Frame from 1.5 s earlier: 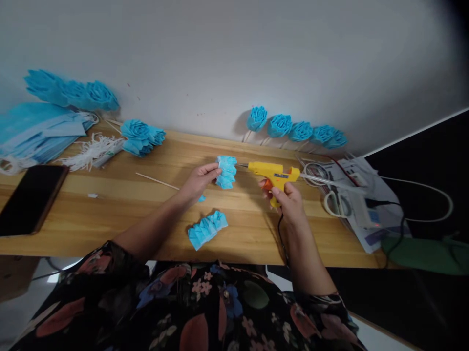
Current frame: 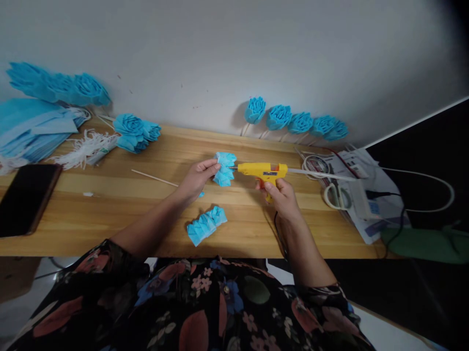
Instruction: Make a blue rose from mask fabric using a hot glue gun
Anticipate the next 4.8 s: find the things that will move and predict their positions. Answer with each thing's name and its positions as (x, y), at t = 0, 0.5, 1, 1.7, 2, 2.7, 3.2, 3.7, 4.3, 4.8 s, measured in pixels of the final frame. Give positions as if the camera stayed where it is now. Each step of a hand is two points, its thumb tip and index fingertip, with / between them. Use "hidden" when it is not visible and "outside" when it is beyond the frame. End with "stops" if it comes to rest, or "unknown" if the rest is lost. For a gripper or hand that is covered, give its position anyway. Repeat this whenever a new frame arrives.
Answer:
yellow hot glue gun: (265, 173) (272, 167) (265, 172) stops
pleated blue mask fabric strip: (225, 169) (220, 166) (221, 165) (228, 169) (231, 172) (229, 170) (232, 173) (233, 174) (229, 172) (225, 170)
left hand: (224, 164)/(225, 168) (220, 158)/(221, 161) (221, 158)/(223, 161) (226, 166)/(229, 168) (227, 167)/(227, 173) (228, 169)/(228, 169) (230, 172)/(231, 171) (233, 175)/(232, 175) (227, 169)/(228, 169) (224, 168)/(225, 168)
right hand: (263, 182)/(259, 185) (272, 174)/(264, 175) (271, 171)/(274, 187) (231, 171)/(233, 175) (233, 169)/(239, 178) (233, 173)/(233, 175) (231, 174)/(232, 176) (230, 173)/(235, 177) (252, 161)/(247, 164) (274, 153)/(266, 160)

